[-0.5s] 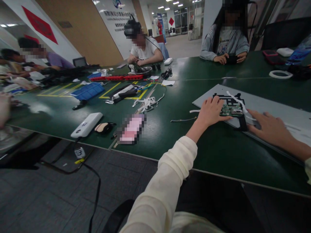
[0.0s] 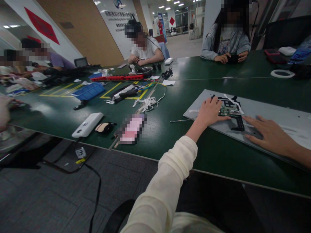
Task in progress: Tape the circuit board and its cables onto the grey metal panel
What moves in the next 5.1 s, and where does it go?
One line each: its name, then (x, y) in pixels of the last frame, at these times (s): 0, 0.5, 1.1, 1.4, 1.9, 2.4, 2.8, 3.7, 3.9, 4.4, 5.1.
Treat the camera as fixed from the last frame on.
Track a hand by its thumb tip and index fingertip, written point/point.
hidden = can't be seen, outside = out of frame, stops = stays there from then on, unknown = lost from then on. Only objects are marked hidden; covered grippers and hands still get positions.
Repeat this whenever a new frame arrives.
green circuit board in black frame with cables: (228, 110) (231, 116) (231, 116) (229, 116) (229, 116) (229, 116) (229, 116) (229, 116) (229, 116) (229, 116) (217, 119)
grey metal panel: (248, 123) (245, 125) (243, 125) (243, 125) (243, 125) (243, 125) (243, 125) (243, 125) (241, 124) (241, 123) (226, 123)
white tape strip: (193, 111) hidden hidden hidden (208, 115) (206, 117) (207, 114) (202, 109) (197, 110) (183, 114) (203, 100)
white tape strip: hidden hidden (279, 130) (285, 125) (269, 120) (267, 122) (269, 121) (286, 106) (280, 108) (266, 110) (249, 114)
left hand: (230, 117)/(220, 105) (231, 123)/(222, 110) (227, 107)/(222, 111) (215, 100)/(214, 105) (209, 117)/(206, 116) (201, 120)/(203, 117) (202, 117)/(202, 117) (205, 113)/(201, 111) (203, 123)/(195, 117) (178, 126)/(180, 128) (209, 131)/(207, 109)
right hand: (246, 135)/(243, 117) (249, 136)/(245, 117) (267, 126)/(262, 125) (298, 115)/(290, 111) (286, 121)/(281, 119) (284, 123)/(280, 120) (289, 122)/(282, 117) (289, 122)/(285, 115) (285, 123)/(284, 116) (276, 124)/(276, 118) (255, 121)/(255, 115)

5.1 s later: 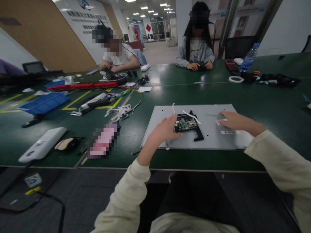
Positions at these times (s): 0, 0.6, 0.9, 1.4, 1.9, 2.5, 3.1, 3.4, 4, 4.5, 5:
green circuit board in black frame with cables: (186, 124) (191, 119) (188, 118) (187, 119) (189, 116) (192, 118) stops
white tape strip: (173, 108) (181, 107) (175, 105) (149, 134) (151, 125) (154, 114) (158, 113) (188, 93) (191, 99) stops
white tape strip: (214, 116) (217, 110) hidden hidden hidden (219, 97) (214, 99) (210, 97) (204, 100) stops
left hand: (181, 136)/(178, 115) (188, 129)/(188, 115) (183, 128)/(180, 111) (144, 144)/(146, 141) (146, 143)/(148, 141) (159, 132)/(159, 121) (168, 131)/(166, 120) (193, 110)/(193, 105) (193, 112)/(194, 109) (195, 114)/(197, 109) (195, 114)/(196, 110)
right hand: (218, 121)/(219, 116) (218, 118)/(218, 111) (212, 121)/(210, 108) (191, 130)/(187, 115) (194, 128)/(191, 113) (214, 108)/(214, 103) (211, 110)/(211, 104) (208, 110)/(206, 104) (202, 114)/(201, 107) stops

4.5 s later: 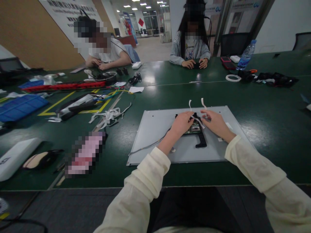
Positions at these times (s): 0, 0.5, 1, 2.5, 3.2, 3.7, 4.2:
white tape strip: (190, 104) (188, 104) (189, 105) (188, 109) (192, 109) (171, 135) (170, 131)
white tape strip: (203, 103) (204, 103) (201, 104) (200, 112) (205, 104) (197, 108) (195, 108)
left hand: (192, 119)/(195, 113) (193, 119)/(193, 114) (193, 119)/(193, 116) (191, 120)/(193, 116) (186, 114)/(189, 108) (169, 130)/(169, 132) (170, 130)/(170, 124)
right hand: (202, 119)/(199, 112) (203, 120)/(200, 112) (204, 119)/(200, 117) (206, 123)/(204, 123) (206, 116)/(204, 116) (202, 122)/(197, 121) (201, 123)/(197, 121)

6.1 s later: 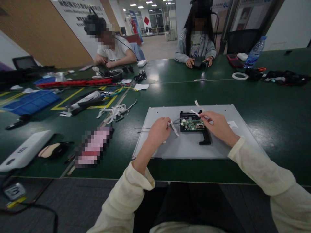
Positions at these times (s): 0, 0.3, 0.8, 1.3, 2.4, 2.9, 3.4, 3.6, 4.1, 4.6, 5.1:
white tape strip: (198, 106) (196, 106) (196, 107) (196, 106) (202, 105) (204, 114) (206, 124) (207, 129) (209, 132) (207, 134) (207, 135)
left hand: (167, 127)/(171, 124) (168, 126)/(171, 126) (167, 128)/(171, 126) (169, 126)/(171, 121) (181, 136)/(174, 120) (184, 117)/(188, 119) (213, 131)/(211, 132) (207, 127)/(205, 135) (207, 131)/(205, 136) (201, 135)/(202, 131) (193, 135)/(195, 130)
right hand: (204, 120)/(199, 118) (204, 121)/(198, 118) (203, 121)/(198, 119) (204, 120)/(198, 118) (210, 116)/(203, 115) (210, 126)/(203, 121) (217, 131)/(209, 126) (216, 133)/(207, 131) (213, 129)/(213, 126) (212, 133)/(211, 128) (217, 134)/(217, 130)

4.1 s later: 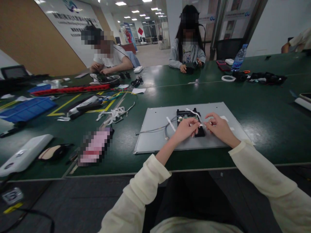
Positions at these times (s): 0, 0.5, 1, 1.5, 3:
white tape strip: (202, 125) (201, 128) (201, 129) (199, 129) (194, 129)
left hand: (200, 124)/(199, 128) (195, 129)/(196, 126) (189, 130)/(190, 126) (189, 130)/(191, 128) (177, 132)/(179, 134)
right hand: (206, 123)/(206, 120) (205, 127)/(204, 123) (210, 128)/(210, 124) (208, 127)/(208, 124) (197, 151)/(190, 131)

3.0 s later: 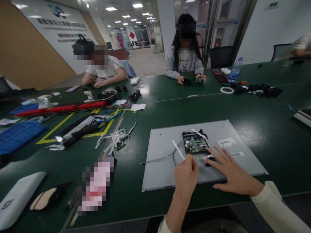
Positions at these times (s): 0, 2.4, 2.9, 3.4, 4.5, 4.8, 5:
green circuit board in black frame with cables: (196, 144) hidden hidden (248, 115) (204, 129) (202, 132) (202, 133)
grey metal panel: (195, 154) hidden (259, 133) stops
white tape strip: (178, 150) hidden hidden (238, 111) (186, 130) (185, 134) (183, 135)
left hand: (191, 162)/(193, 163) (189, 141)/(189, 144) (189, 141)/(189, 144) (190, 141)/(189, 143) (180, 129)/(181, 128) (185, 132)/(186, 134) (185, 135)/(185, 135)

